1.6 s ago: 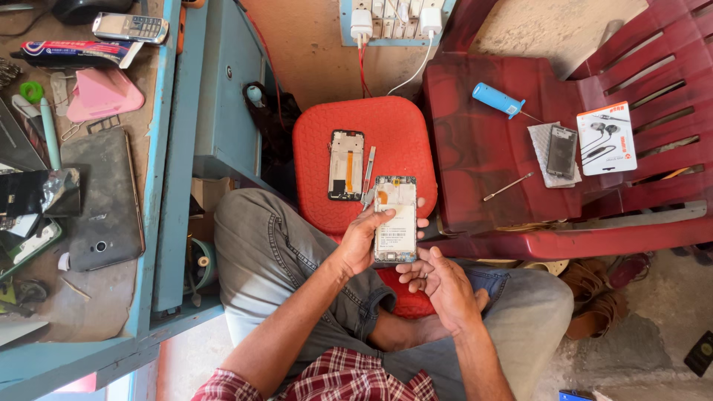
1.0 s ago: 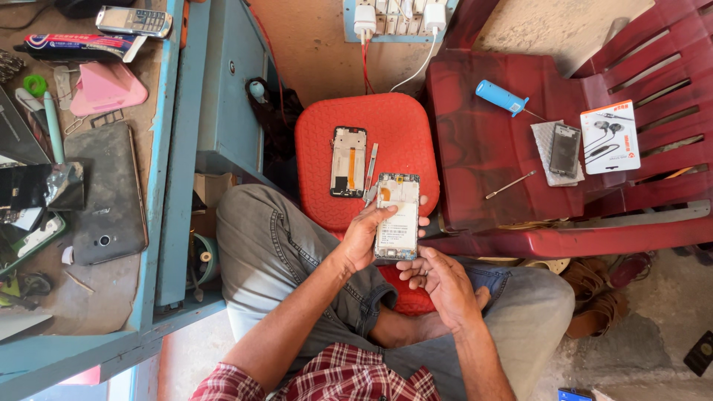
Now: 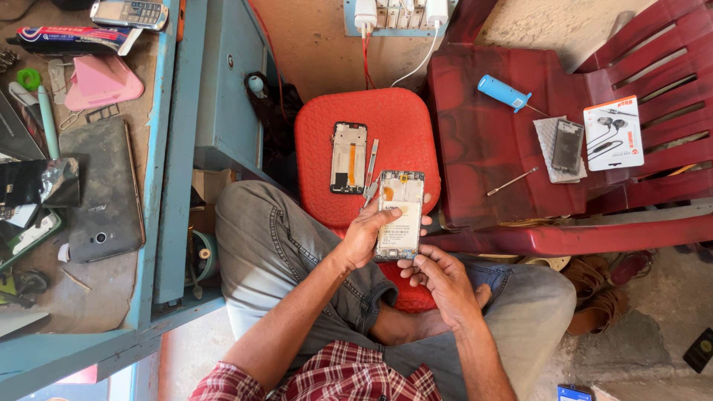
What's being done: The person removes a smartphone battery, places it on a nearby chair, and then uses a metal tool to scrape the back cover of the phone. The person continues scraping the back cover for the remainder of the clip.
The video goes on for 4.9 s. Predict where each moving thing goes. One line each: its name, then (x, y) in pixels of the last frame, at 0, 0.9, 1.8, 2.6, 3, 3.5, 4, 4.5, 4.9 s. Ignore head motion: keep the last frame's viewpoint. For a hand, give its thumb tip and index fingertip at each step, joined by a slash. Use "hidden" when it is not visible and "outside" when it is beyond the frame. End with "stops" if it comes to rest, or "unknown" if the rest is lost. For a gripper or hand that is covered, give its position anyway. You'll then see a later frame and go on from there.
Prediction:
opened smartphone with white battery: (399, 215) (406, 217) (409, 217) (416, 217) (409, 214) (397, 208) (394, 217) stops
left hand: (396, 209)/(413, 193) (406, 212)/(401, 182) (400, 209)/(400, 184) (400, 211)/(406, 181) (391, 203)/(422, 196) (375, 192)/(413, 193) (377, 198)/(409, 203) stops
right hand: (420, 257)/(408, 248) (425, 244)/(399, 246) (433, 242)/(404, 241) (428, 249)/(414, 238) (399, 254)/(417, 236) (426, 252)/(433, 238) (555, 200)/(551, 196) (535, 177)/(561, 174) (561, 168)/(588, 154)

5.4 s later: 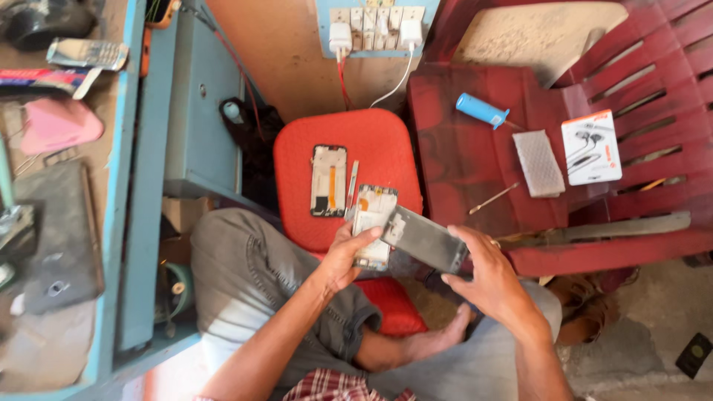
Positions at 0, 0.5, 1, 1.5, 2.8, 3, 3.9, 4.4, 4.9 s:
opened smartphone with white battery: (373, 223) (359, 216) (360, 211) (348, 203) (401, 244) (392, 238) (396, 238) (373, 220) (437, 205)
gray phone back cover: (424, 239) (411, 224) (384, 244) (375, 235) (412, 287) (410, 278) (406, 279) (402, 246) (526, 244)
left hand: (376, 232)/(380, 216) (369, 234)/(367, 214) (357, 218)/(371, 211) (358, 224)/(360, 207) (403, 273)/(409, 247) (401, 269)/(404, 244) (401, 273)/(406, 245) (388, 252)/(388, 227) (444, 203)/(444, 193)
right hand: (444, 277)/(453, 225) (435, 252)/(431, 240) (416, 271)/(408, 256) (414, 269)/(423, 244) (438, 262)/(435, 250) (441, 259)/(442, 246) (414, 255)/(418, 248) (409, 269)/(404, 264) (524, 269)/(519, 258)

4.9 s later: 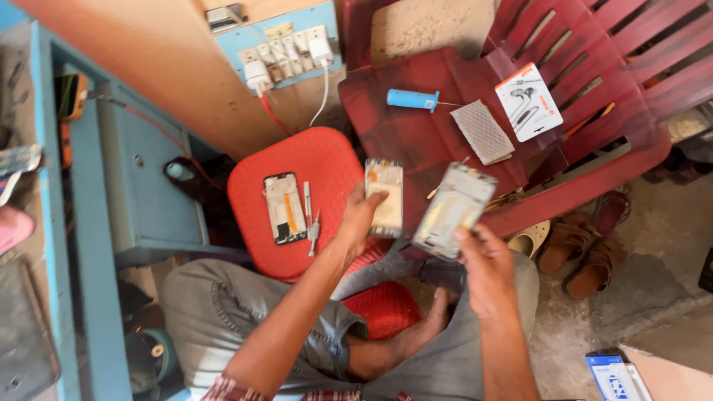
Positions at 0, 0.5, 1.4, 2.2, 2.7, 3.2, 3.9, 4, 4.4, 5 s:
opened smartphone with white battery: (384, 197) (441, 151) (428, 146) stops
gray phone back cover: (453, 211) (598, 216) (333, 247) (248, 212) (258, 210) (258, 210) (256, 210) (255, 210) (277, 215) (367, 278)
flat metal blade cutter: (308, 205) (308, 205) (308, 205) (308, 205) (308, 205) (308, 205) (308, 205) (298, 211) (360, 210) (387, 305)
small silver screwdriver: (314, 233) (314, 233) (314, 233) (305, 235) hidden hidden (305, 214) stops
left hand: (381, 195)/(383, 185) (441, 157)/(440, 148) (321, 256)/(323, 240) (238, 223)/(233, 211) (249, 221)/(244, 206) (248, 221)/(244, 206) (245, 221)/(241, 206) (245, 221)/(241, 206) (264, 224)/(264, 209) (350, 279)/(351, 259)
right hand: (460, 234)/(456, 225) (596, 241)/(591, 240) (374, 262)/(376, 235) (309, 240)/(323, 222) (308, 219)/(314, 215) (298, 225)/(309, 225) (300, 223)/(308, 208) (298, 223)/(302, 211) (345, 218)/(344, 218) (378, 296)/(376, 275)

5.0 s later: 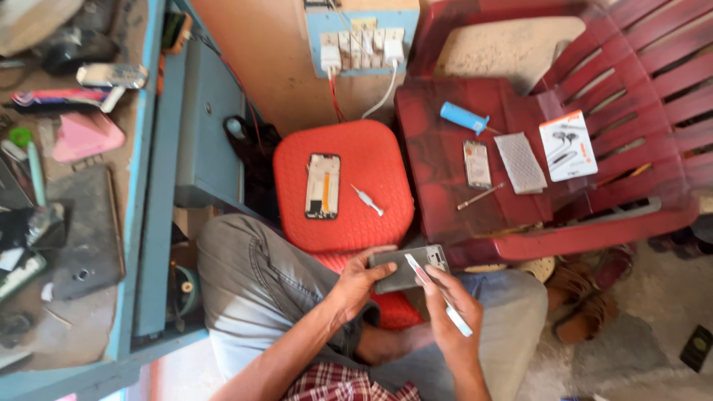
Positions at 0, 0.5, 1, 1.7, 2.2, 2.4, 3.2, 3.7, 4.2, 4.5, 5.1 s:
gray phone back cover: (409, 268) (369, 236) (372, 229) (375, 231) (377, 231) (376, 231) (375, 232) (374, 232) (393, 233) (421, 229) (420, 231)
flat metal blade cutter: (438, 294) (385, 238) (376, 246) (415, 242) (416, 241) (410, 242) (410, 242) (401, 243) (431, 231) (467, 225) (461, 225)
left hand: (394, 265)/(396, 247) (358, 231)/(362, 228) (361, 237)/(355, 226) (364, 240)/(357, 221) (364, 240)/(360, 223) (365, 240)/(360, 223) (364, 241)/(358, 222) (363, 242)/(358, 223) (374, 243)/(373, 219) (357, 216)/(357, 209) (361, 209)/(360, 208)
right hand: (430, 284)/(429, 265) (373, 232)/(374, 223) (365, 241)/(366, 231) (401, 227)/(402, 217) (404, 227)/(405, 217) (400, 228)/(401, 218) (399, 230)/(400, 219) (392, 233)/(393, 222) (418, 220)/(424, 215) (448, 215)/(452, 208) (445, 217)/(449, 210)

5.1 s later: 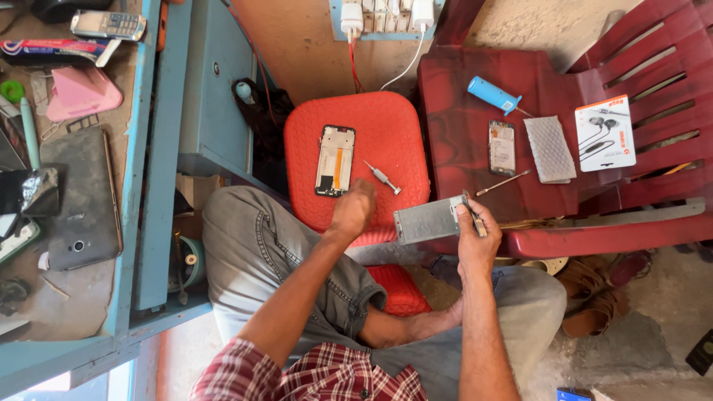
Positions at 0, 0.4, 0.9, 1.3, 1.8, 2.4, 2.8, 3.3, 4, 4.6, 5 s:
gray phone back cover: (431, 221) (428, 219) (426, 220) (428, 222) (425, 222) (424, 221) (397, 217) (411, 220) (520, 247) (544, 254) (542, 254)
flat metal blade cutter: (475, 217) (471, 216) (470, 216) (472, 222) (467, 220) (470, 219) (446, 209) (418, 231) (536, 273) (554, 301) (564, 296)
left hand: (371, 192)/(370, 191) (352, 159)/(357, 161) (340, 143)/(341, 142) (122, 40)/(102, 24) outside (340, 190)/(335, 178) (371, 216)/(381, 207) (390, 217)/(399, 211) (499, 239)/(503, 235) (520, 244)/(521, 232) (523, 244)/(522, 229)
right hand: (460, 208)/(465, 201) (456, 208)/(460, 200) (454, 207)/(460, 199) (455, 209)/(459, 201) (450, 209)/(454, 201) (453, 208)/(455, 199) (432, 203)/(439, 190) (413, 228)/(414, 209) (530, 268)/(540, 249) (551, 283)/(561, 264) (549, 270)/(569, 266)

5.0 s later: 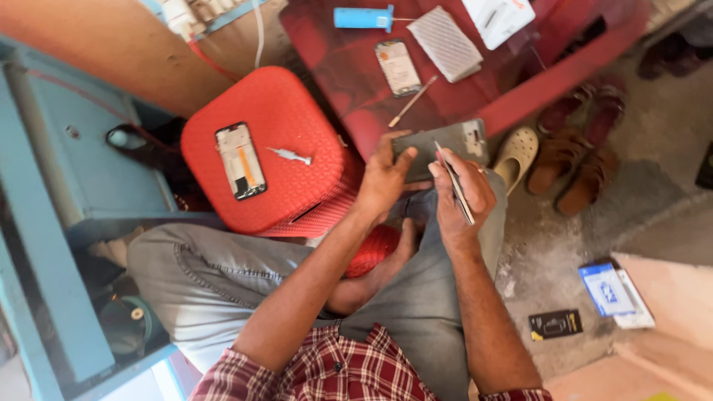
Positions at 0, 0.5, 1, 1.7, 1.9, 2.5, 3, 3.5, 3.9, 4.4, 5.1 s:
flat metal blade cutter: (455, 184) (444, 184) (434, 186) (435, 180) (442, 180) (448, 180) (460, 182) (510, 209) (556, 256) (561, 271) (560, 270)
right hand: (432, 166)/(445, 153) (430, 163)/(431, 155) (420, 167)/(419, 154) (422, 163)/(423, 150) (429, 161)/(430, 148) (434, 160)/(436, 149) (448, 154)/(452, 145) (504, 184)/(509, 172) (546, 236)/(554, 229) (551, 250)/(558, 244) (549, 249)/(554, 242)

